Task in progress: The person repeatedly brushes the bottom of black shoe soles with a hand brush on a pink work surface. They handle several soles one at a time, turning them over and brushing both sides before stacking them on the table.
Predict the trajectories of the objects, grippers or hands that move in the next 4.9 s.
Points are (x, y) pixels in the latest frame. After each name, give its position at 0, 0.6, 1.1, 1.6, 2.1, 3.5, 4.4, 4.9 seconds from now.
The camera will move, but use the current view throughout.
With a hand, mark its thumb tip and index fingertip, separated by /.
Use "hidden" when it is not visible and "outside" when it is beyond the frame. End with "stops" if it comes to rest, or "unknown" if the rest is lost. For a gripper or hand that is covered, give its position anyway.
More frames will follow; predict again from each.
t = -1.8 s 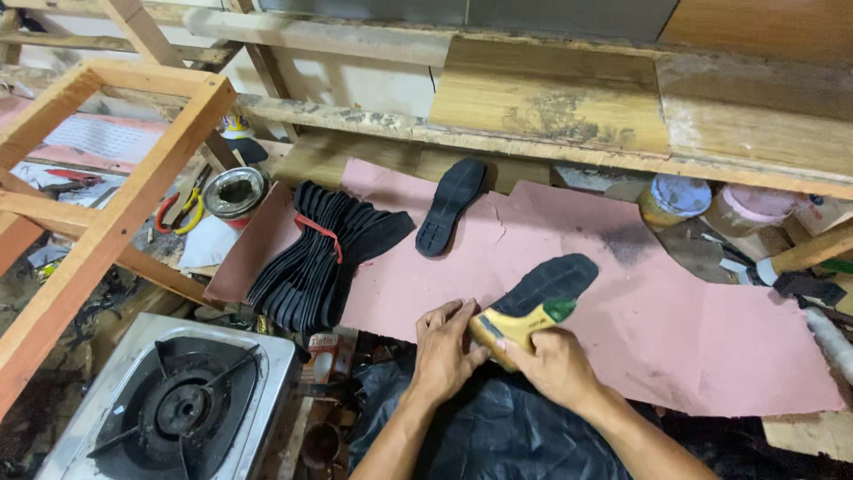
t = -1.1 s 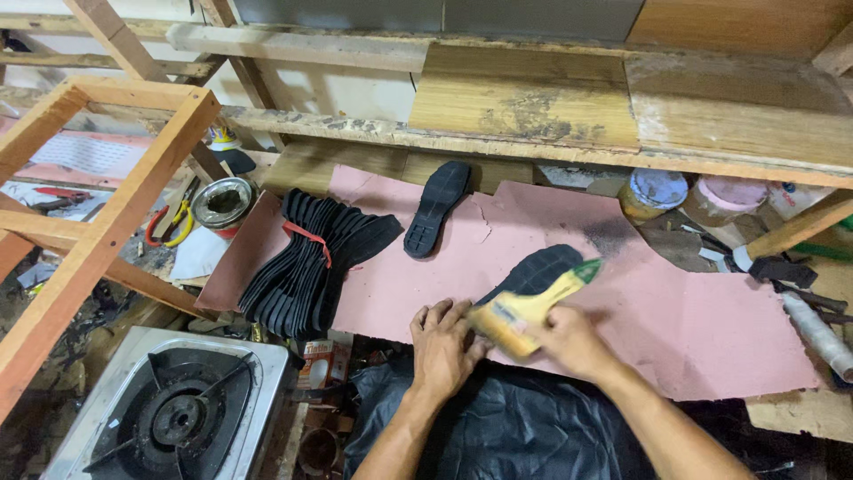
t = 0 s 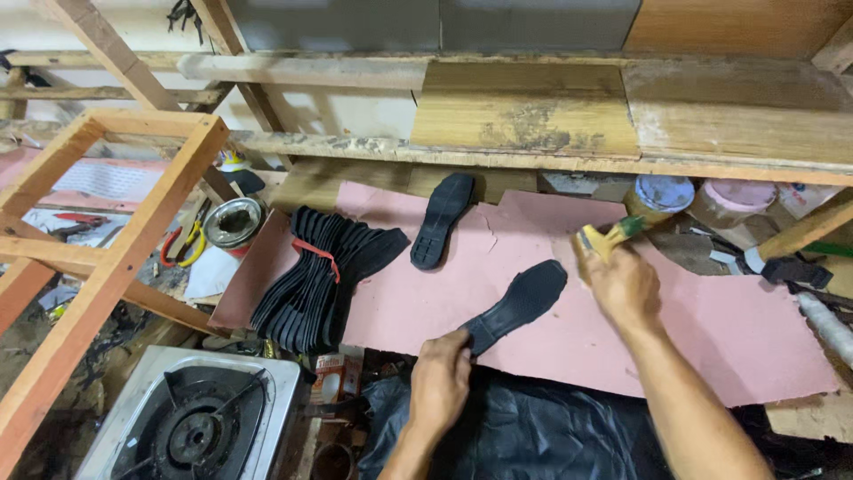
wide yellow brush with green handle tip: (602, 244) (524, 320) (617, 245) (539, 273) (636, 278) (628, 287) (511, 312) (593, 250)
black shoe sole: (514, 307) (524, 298) (530, 299) (496, 327) (456, 220) (440, 220) stops
black shoe sole: hidden hidden hidden hidden hidden (427, 353) (517, 301) (535, 291)
left hand: (465, 353)/(463, 328) (456, 340)/(451, 319) (487, 338)/(482, 327) (456, 363)/(460, 352) (428, 256)/(430, 238) (418, 361)/(418, 332) (471, 366)/(461, 332) (520, 357)/(495, 307)
right hand: (586, 255)/(593, 262) (508, 337)/(517, 332) (590, 249)/(608, 257) (535, 286)/(537, 293) (607, 273)/(615, 283) (599, 284)/(606, 304) (512, 321)/(517, 325) (571, 263)/(576, 265)

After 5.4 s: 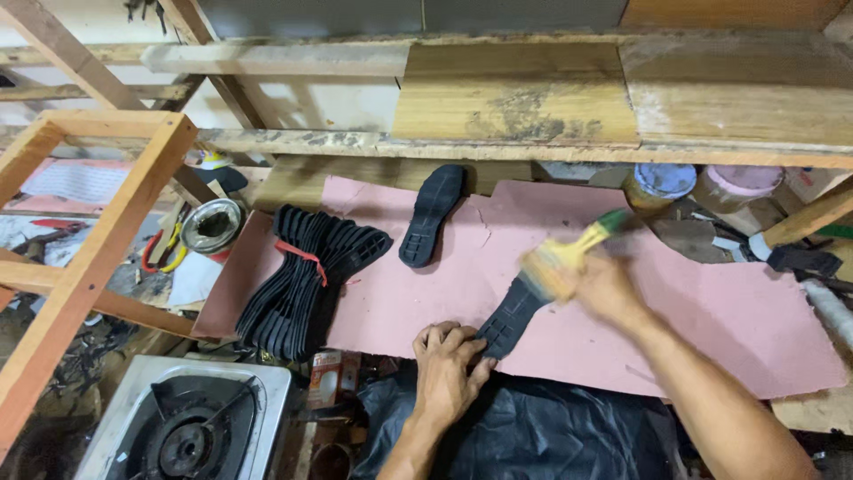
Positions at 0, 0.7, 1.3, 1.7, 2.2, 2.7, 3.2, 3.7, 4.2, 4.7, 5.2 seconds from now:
wide yellow brush with green handle tip: (569, 257) (557, 307) (549, 295) (524, 354) (535, 407) (531, 440) (542, 364) (560, 256) (476, 409) (518, 451) (540, 294)
black shoe sole: (516, 311) (528, 291) (527, 289) (527, 293) (530, 293) (606, 276) (514, 304) (513, 307) (515, 303) (519, 281) (496, 326)
left hand: (490, 364)/(481, 344) (480, 357)/(471, 316) (479, 354)/(466, 304) (476, 348)/(465, 302) (503, 361)/(496, 324) (490, 278)/(490, 274) (464, 349)/(457, 336) (457, 337)/(455, 326) (438, 332)/(445, 328) (482, 330)/(480, 311) (455, 359)/(464, 347)
right hand: (557, 267)/(555, 263) (541, 328)/(550, 332) (521, 332)/(529, 331) (520, 357)/(528, 348) (528, 433)/(533, 421) (527, 468)/(532, 456) (527, 390)/(557, 403) (547, 274)/(542, 265) (474, 430)/(486, 423) (523, 470)/(520, 450) (525, 316)/(544, 329)

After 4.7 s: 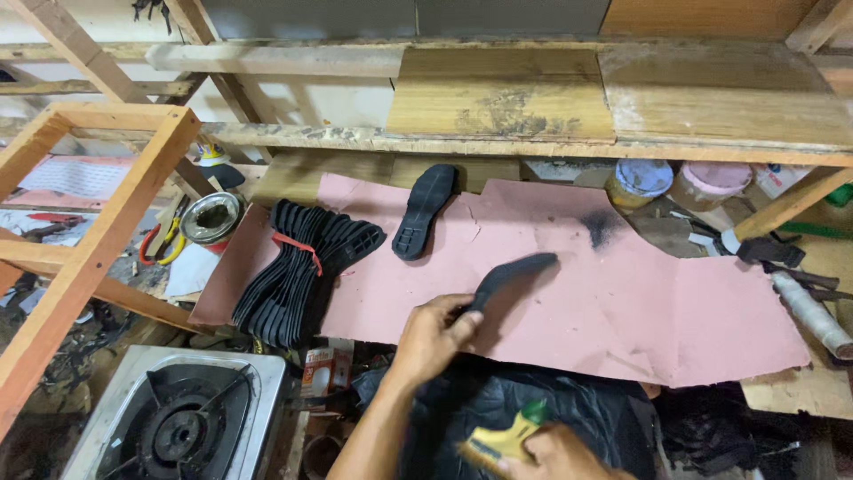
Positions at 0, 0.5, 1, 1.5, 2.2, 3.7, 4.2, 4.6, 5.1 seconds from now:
wide yellow brush with green handle tip: (505, 443) (527, 290) (535, 281) (537, 276) (530, 351) (576, 267) stops
black shoe sole: (507, 277) (485, 323) (486, 319) (417, 299) (483, 314) (424, 205) stops
left hand: (471, 324)/(469, 306) (446, 354)/(454, 343) (452, 354)/(460, 343) (387, 316)/(397, 300) (460, 380)/(442, 341) (421, 241)/(420, 222) (408, 243)/(395, 219) (402, 250)/(379, 222) (407, 248)/(393, 229)
right hand: (510, 460)/(507, 441) (512, 311)/(530, 324) (541, 294)/(547, 290) (528, 295)/(534, 288) (523, 372)/(519, 348) (551, 269)/(561, 285) (550, 266)/(557, 272) (548, 268)/(556, 279) (549, 269)/(556, 279)

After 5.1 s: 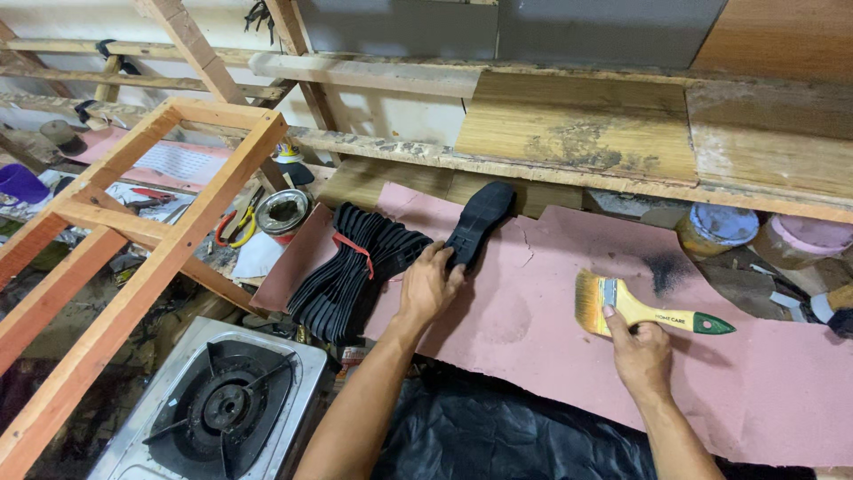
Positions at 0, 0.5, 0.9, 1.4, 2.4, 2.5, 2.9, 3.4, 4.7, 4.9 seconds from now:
wide yellow brush with green handle tip: (637, 312) (634, 315) (630, 320) (703, 319) (586, 345) (570, 358) (535, 397) (556, 387) (570, 468) (564, 477)
black shoe sole: hidden hidden (426, 280) (525, 326) (538, 330) (545, 326) (542, 333) (543, 329) (547, 320) (556, 323)
left hand: (461, 267)/(449, 247) (426, 260)/(433, 239) (424, 284)/(442, 262) (463, 345)/(463, 325) (490, 374)/(490, 357) (486, 376)/(489, 355) (488, 381)/(493, 357) (482, 378)/(489, 357) (519, 377)/(521, 342) (519, 368)/(528, 349)
right hand: (607, 310)/(613, 322) (606, 313)/(612, 330) (603, 318)/(610, 335) (678, 305)/(674, 306) (557, 369)/(563, 381) (545, 370)/(557, 380) (527, 394)/(538, 395) (536, 396)/(543, 390) outside/(554, 471) outside/(548, 478)

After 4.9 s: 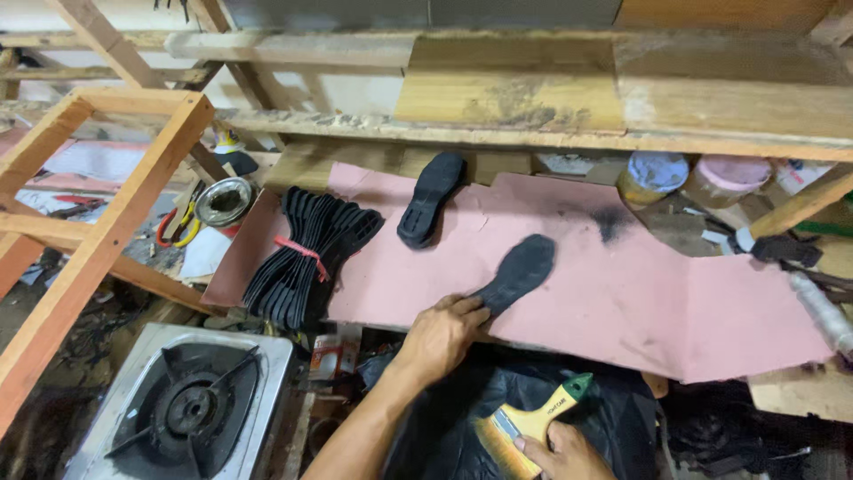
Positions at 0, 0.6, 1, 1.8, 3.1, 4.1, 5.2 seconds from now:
wide yellow brush with green handle tip: (533, 424) (537, 426) (517, 298) (466, 355) (556, 231) (620, 256) (617, 263)
black shoe sole: (510, 281) (513, 289) (511, 286) (518, 280) (497, 311) (466, 289) (432, 197)
left hand: (480, 328)/(487, 310) (471, 321)/(461, 301) (464, 320)/(457, 304) (445, 289)/(452, 298) (449, 353)/(459, 335) (427, 313)/(433, 292) (356, 289)/(345, 268)
right hand: (517, 438)/(519, 428) (526, 436)/(543, 440) (511, 317)/(539, 325) (464, 365)/(475, 362) (544, 243)/(546, 230) (595, 254)/(599, 271) (588, 265)/(591, 269)

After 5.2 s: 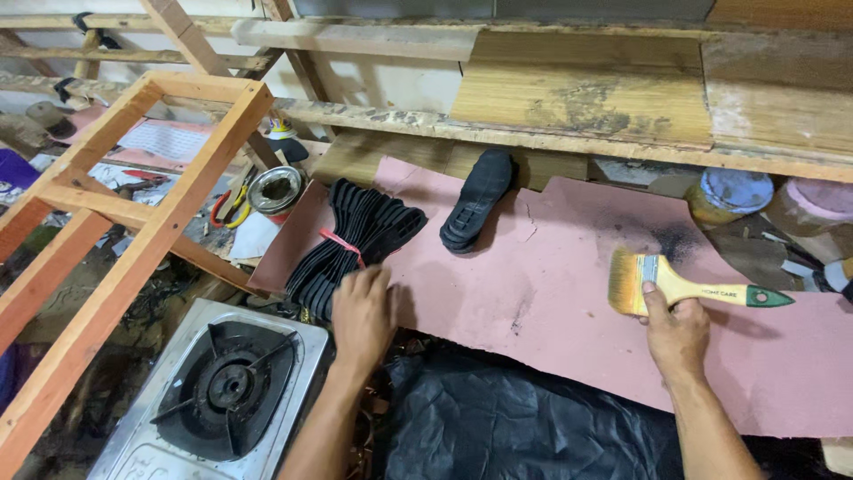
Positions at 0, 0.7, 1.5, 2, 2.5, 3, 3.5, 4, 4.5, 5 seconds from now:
wide yellow brush with green handle tip: (680, 289) (557, 281) (666, 331) (687, 284) (586, 392) (615, 398) (579, 406) (571, 417) (609, 295) (755, 323)
black shoe sole: hidden hidden (556, 348) (564, 353) (579, 343) (579, 342) (573, 348) (570, 347) (558, 354) (595, 309)
left hand: (396, 290)/(386, 268) (425, 259)/(434, 249) (495, 361)/(489, 342) (500, 390)/(505, 367) (517, 391)/(524, 364) (493, 377)/(522, 368) (489, 377)/(523, 370) (486, 371)/(523, 366) (519, 380)/(520, 354) (543, 347)/(540, 324)
right hand: (646, 288)/(648, 292) (561, 306)/(556, 298) (638, 353)/(650, 362) (664, 298)/(670, 300) (572, 396)/(586, 406) (577, 416)/(599, 441) (556, 428)/(566, 415) (551, 432)/(559, 420) (599, 310)/(596, 301) (717, 318)/(719, 330)

